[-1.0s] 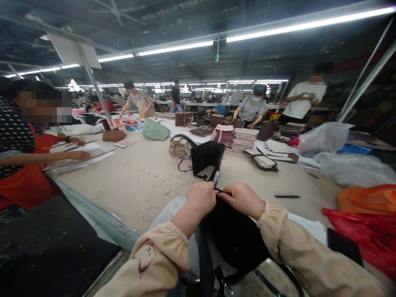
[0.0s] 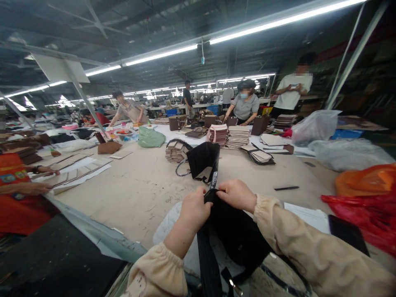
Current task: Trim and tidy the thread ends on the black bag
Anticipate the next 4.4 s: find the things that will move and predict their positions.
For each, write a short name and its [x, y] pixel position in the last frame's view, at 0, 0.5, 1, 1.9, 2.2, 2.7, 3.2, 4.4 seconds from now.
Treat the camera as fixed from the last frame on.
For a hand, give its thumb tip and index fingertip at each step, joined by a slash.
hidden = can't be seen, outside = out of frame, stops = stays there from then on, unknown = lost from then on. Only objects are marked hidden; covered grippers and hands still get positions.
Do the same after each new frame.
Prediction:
black handbag: [230, 243] [219, 243] [218, 270] [226, 283] [231, 281] [234, 282] [233, 280] [226, 282]
left hand: [209, 204]/[206, 194] [193, 211]/[195, 212] [194, 230]/[197, 216] [210, 214]/[207, 216] [213, 212]/[210, 214] [214, 210]/[210, 213] [211, 210]/[210, 214] [200, 221]/[203, 209]
right hand: [218, 192]/[223, 197] [218, 195]/[220, 202] [223, 219]/[226, 226] [221, 216]/[227, 225] [224, 215]/[229, 225] [223, 217]/[231, 225] [219, 211]/[226, 221] [220, 209]/[223, 213]

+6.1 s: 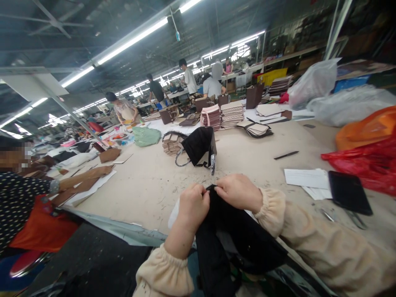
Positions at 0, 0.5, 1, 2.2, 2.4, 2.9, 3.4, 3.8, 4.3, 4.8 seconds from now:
left hand: [206, 192]/[205, 196] [205, 192]/[204, 196] [204, 192]/[204, 197] [205, 192]/[204, 194] [206, 194]/[205, 194] [205, 195]/[206, 197] [201, 193]/[201, 196] [201, 193]/[202, 196] [200, 192]/[200, 196] [202, 195]/[201, 187]
right hand: [216, 187]/[223, 192] [216, 190]/[211, 186] [214, 196]/[212, 192] [214, 187]/[213, 188] [214, 187]/[213, 188] [213, 187]/[214, 189] stops

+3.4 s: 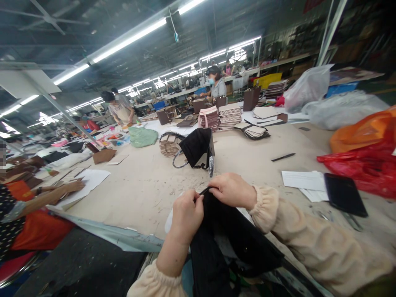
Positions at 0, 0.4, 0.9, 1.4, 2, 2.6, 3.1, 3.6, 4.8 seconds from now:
left hand: [200, 196]/[200, 200] [201, 196]/[201, 200] [199, 195]/[199, 200] [201, 198]/[200, 189] [196, 204]/[196, 200] [198, 199]/[202, 201] [199, 200]/[203, 197] [198, 200]/[202, 200] [197, 197]/[198, 199]

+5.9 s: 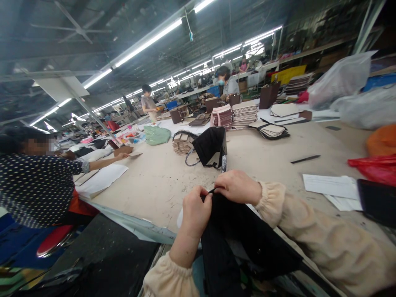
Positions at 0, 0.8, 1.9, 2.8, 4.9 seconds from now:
black handbag: [240, 245] [239, 245] [238, 249] [241, 250] [221, 273]
left hand: [209, 195]/[208, 195] [206, 202]/[209, 199] [205, 199]/[208, 199] [211, 192]/[209, 198] [183, 237]/[181, 240]
right hand: [216, 190]/[219, 190] [216, 190]/[218, 191] [216, 189]/[218, 190] [255, 200]/[242, 177] unknown

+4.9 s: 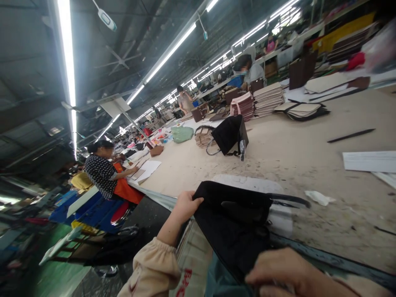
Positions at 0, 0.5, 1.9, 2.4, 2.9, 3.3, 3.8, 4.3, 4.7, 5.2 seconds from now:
black handbag: [235, 227] [234, 226] [235, 215] [235, 214] [237, 214] [238, 218] [236, 218] [236, 214] [235, 213] [233, 211]
left hand: [203, 199]/[203, 202] [204, 194]/[205, 199] [204, 184]/[200, 195] [205, 179]/[201, 188] [206, 176]/[203, 184] [206, 176]/[204, 183] [196, 185]/[194, 194] [200, 185]/[198, 190] stops

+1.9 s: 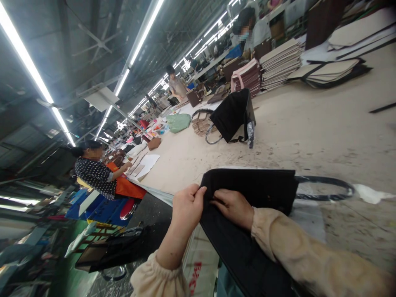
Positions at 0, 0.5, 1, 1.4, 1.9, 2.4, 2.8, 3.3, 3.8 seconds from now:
black handbag: [249, 227] [247, 224] [252, 227] [254, 233] [251, 232] [251, 227] [249, 225] [246, 221] [249, 214]
left hand: [204, 187]/[199, 201] [205, 180]/[200, 192] [206, 176]/[202, 186] [206, 175]/[205, 184] [193, 191]/[193, 201] [199, 188]/[198, 194] [200, 188]/[198, 194] [198, 187]/[199, 194] [205, 177]/[201, 186]
right hand: [212, 202]/[217, 205] [213, 201]/[217, 204] [217, 204]/[217, 201] [211, 172]/[210, 172] [207, 170]/[213, 171] [208, 170]/[213, 171] [211, 174]/[205, 169] [215, 175]/[219, 166] [270, 173]/[263, 157]

